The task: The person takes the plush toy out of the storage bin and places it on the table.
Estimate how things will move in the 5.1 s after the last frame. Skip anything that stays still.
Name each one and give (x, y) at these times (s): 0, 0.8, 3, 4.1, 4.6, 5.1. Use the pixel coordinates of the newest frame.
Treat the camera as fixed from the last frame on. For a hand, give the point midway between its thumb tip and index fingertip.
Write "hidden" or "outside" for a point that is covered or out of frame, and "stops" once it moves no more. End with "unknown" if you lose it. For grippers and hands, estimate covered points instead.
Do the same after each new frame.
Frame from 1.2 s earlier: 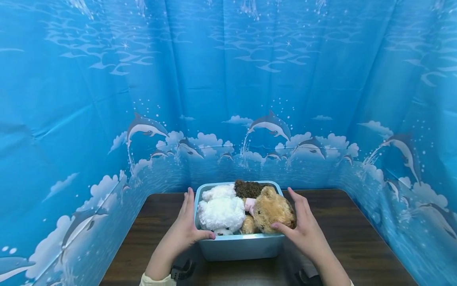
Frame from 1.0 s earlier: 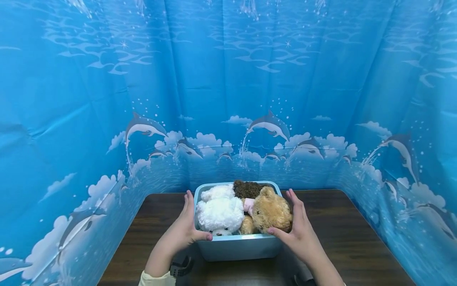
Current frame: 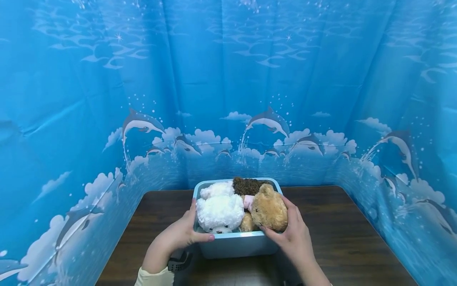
tan teddy bear in pink shirt: (263, 211) (263, 206) (352, 158) (335, 177) (334, 188) (336, 189)
right hand: (266, 212) (267, 208) (363, 169) (337, 165) (337, 178) (338, 190)

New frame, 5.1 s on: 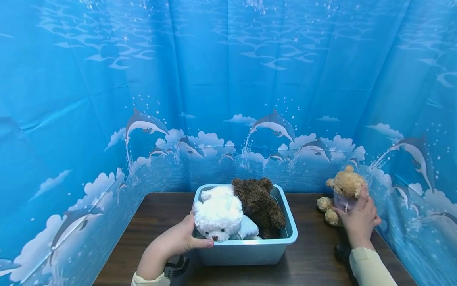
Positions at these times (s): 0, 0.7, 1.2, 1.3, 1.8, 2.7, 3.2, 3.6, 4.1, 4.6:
tan teddy bear in pink shirt: (343, 196) (350, 195) (351, 197) stops
right hand: (346, 198) (343, 203) (344, 203) (345, 203) (347, 204) (372, 213) (393, 194) (386, 157) (317, 142) (265, 157)

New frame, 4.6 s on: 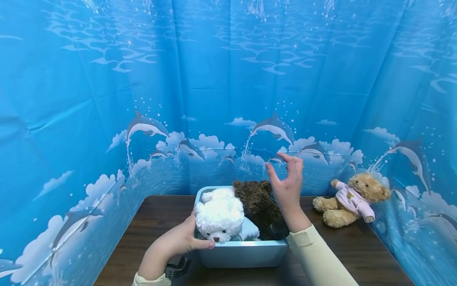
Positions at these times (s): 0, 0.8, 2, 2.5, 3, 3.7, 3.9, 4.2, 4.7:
dark brown teddy bear: (258, 207) (256, 204) (259, 202) (261, 190) (282, 174) (360, 174) (369, 184) (368, 198) (374, 214)
right hand: (266, 158) (243, 196) (251, 189) (260, 175) (294, 165) (383, 170) (392, 179) (390, 188) (398, 202)

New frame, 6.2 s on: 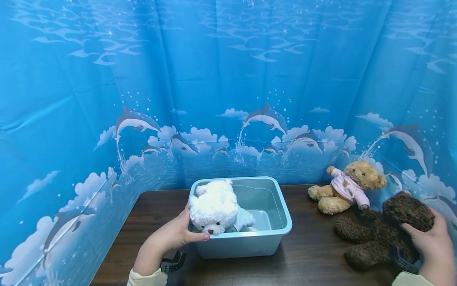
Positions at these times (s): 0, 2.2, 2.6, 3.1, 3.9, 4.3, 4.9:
dark brown teddy bear: (383, 232) (382, 244) stops

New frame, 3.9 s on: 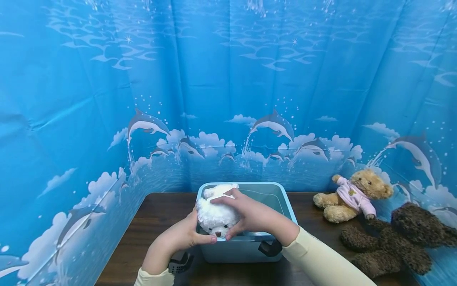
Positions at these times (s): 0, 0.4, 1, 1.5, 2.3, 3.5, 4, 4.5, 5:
white teddy bear in blue shirt: (218, 218) (218, 217) (225, 213) (236, 199) (331, 145) (306, 182) (301, 195) stops
right hand: (212, 219) (214, 217) (221, 208) (244, 189) (359, 153) (308, 167) (297, 176) stops

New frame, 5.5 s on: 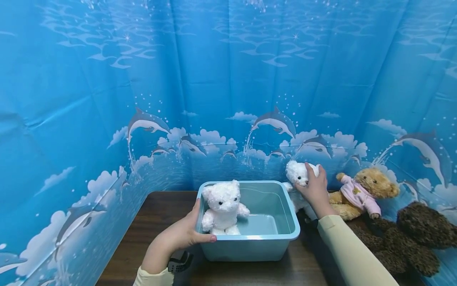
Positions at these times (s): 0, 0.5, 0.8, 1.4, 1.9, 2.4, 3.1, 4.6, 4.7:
small pinkish-white teddy bear: (224, 208) (224, 208) (224, 208) (224, 208) (224, 208) (224, 208) (224, 208) (223, 201) (224, 197)
right hand: (297, 174) (292, 190) (293, 191) (294, 194) (303, 196) (299, 177) (236, 158) (221, 189) (225, 185)

